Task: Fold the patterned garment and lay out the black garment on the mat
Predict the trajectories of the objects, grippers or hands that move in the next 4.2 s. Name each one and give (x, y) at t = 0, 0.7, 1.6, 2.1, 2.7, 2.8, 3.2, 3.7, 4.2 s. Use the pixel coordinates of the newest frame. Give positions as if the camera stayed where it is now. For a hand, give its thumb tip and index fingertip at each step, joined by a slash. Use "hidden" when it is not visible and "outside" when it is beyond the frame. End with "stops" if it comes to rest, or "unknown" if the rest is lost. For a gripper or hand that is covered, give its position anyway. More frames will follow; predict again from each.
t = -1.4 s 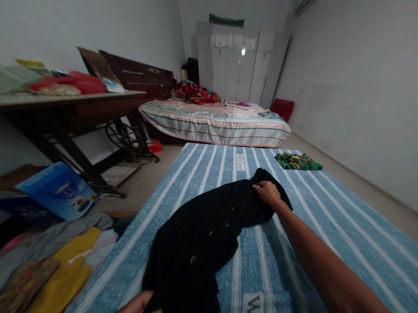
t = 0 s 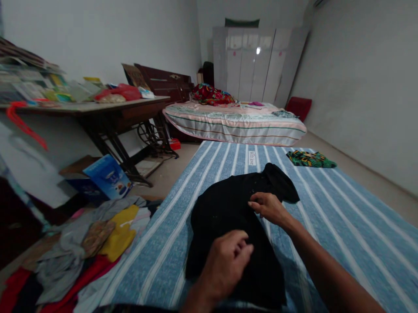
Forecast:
black buttoned shirt: (234, 213) (230, 207) stops
right hand: (249, 203)/(249, 204) (225, 224)/(223, 222) (224, 216)/(224, 220) (232, 217)/(230, 225) (229, 222)/(223, 232) (226, 223)/(219, 234) (226, 237)/(219, 243) (240, 243)/(237, 245) (243, 243)/(241, 246)

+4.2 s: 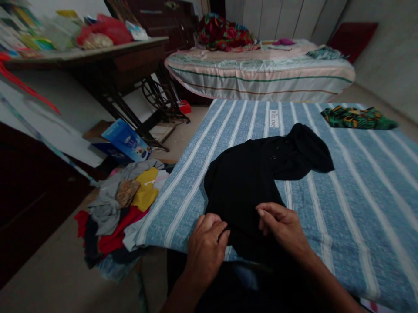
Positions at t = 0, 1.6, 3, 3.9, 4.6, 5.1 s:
left hand: (226, 229)/(231, 229) (190, 266)/(191, 272) (253, 201)/(257, 198) (254, 202)/(258, 200) (252, 201)/(255, 209) (182, 203)/(184, 210)
right hand: (258, 211)/(255, 212) (263, 204)/(260, 203) (262, 194)/(267, 202) (261, 204)/(258, 204) (260, 202)/(262, 207) (262, 200)/(260, 203)

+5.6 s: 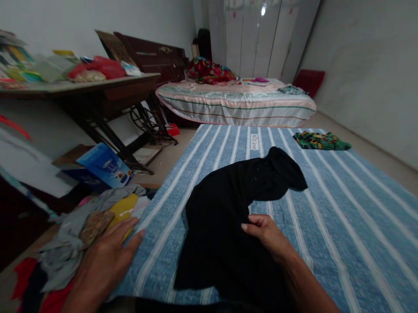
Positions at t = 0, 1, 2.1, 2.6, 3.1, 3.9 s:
black buttoned shirt: (229, 209) (230, 201) stops
left hand: (138, 228)/(142, 221) (251, 177)/(255, 178) (247, 184)/(249, 183) (245, 185)/(250, 182) (245, 175)/(248, 177) (243, 171)/(247, 173)
right hand: (241, 227)/(242, 232) (256, 179)/(254, 174) stops

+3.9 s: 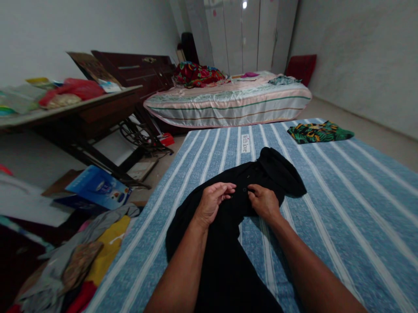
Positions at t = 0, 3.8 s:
black buttoned shirt: (221, 219) (214, 206)
left hand: (229, 186)/(234, 187) (207, 174)/(209, 179)

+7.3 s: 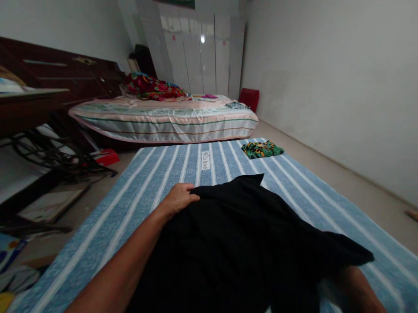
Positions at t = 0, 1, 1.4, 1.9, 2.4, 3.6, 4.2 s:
black buttoned shirt: (238, 248) (229, 238) (230, 231) (229, 231) (228, 232) (229, 233) (224, 240)
left hand: (200, 200)/(199, 199) (223, 225)/(224, 213) (235, 193)/(238, 194) (239, 191)/(242, 190) (240, 192)/(243, 192) (235, 192)/(239, 196) (142, 178)/(143, 182)

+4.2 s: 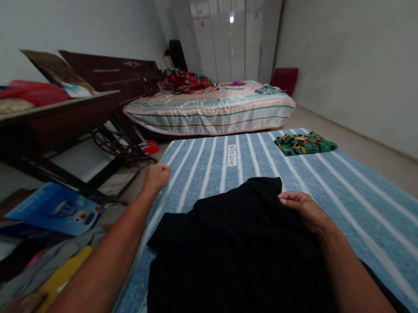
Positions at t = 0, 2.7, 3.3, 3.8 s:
black buttoned shirt: (251, 252) (243, 232) (246, 242) (238, 228)
left hand: (169, 170)/(170, 174) (221, 172)/(222, 168) (233, 217)/(238, 207) (205, 160)/(205, 168)

